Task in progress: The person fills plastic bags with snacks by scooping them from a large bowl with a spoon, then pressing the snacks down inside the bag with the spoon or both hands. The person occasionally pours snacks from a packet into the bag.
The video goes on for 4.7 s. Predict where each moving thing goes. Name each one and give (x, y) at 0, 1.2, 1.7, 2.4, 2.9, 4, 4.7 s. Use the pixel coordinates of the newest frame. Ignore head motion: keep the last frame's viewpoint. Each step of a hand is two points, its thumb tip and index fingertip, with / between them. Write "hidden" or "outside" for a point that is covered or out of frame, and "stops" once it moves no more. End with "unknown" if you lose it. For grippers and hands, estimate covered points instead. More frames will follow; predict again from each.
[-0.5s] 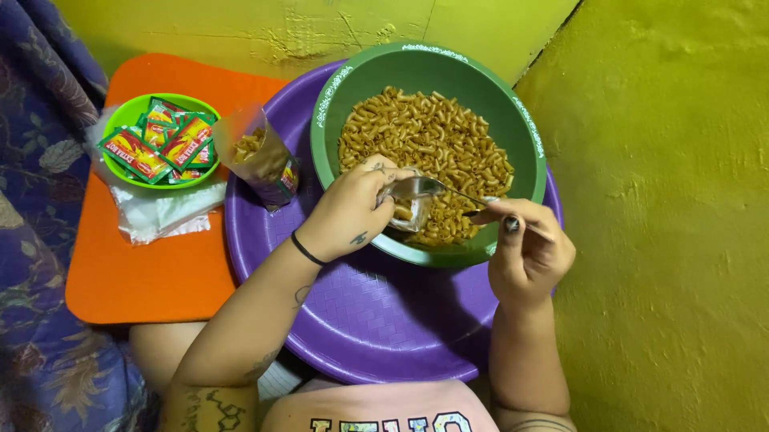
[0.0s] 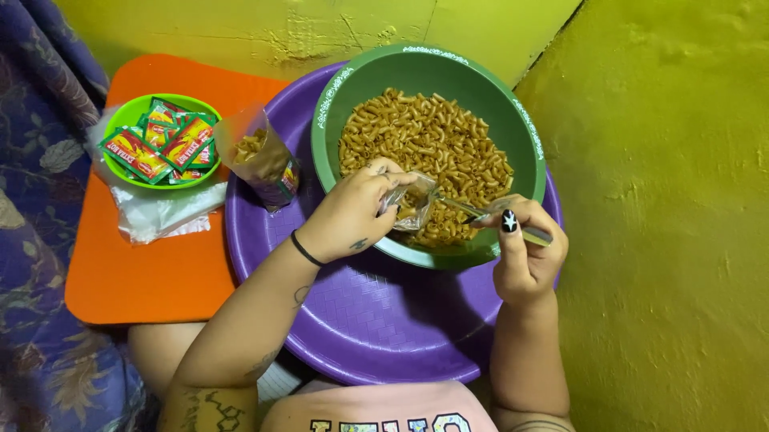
metal spoon: (473, 211) (454, 210) (465, 211) (461, 207) (475, 208) (459, 199) (469, 208)
left hand: (389, 210)/(414, 182) (394, 203)/(428, 172) (386, 194)/(422, 167) stops
right hand: (507, 221)/(486, 227) (483, 216)/(469, 228) (493, 216)/(480, 224) (486, 211)/(475, 219) (500, 208)/(488, 216) (493, 201)/(476, 212) (497, 207)/(484, 221)

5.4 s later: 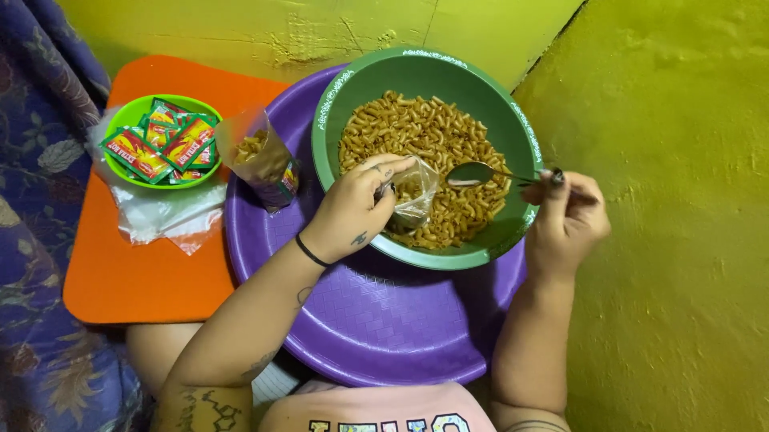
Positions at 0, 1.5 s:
metal spoon: (514, 178) (457, 203)
left hand: (384, 191)/(412, 162) (388, 196)/(409, 180)
right hand: (562, 175)/(547, 180) (492, 200)/(480, 207)

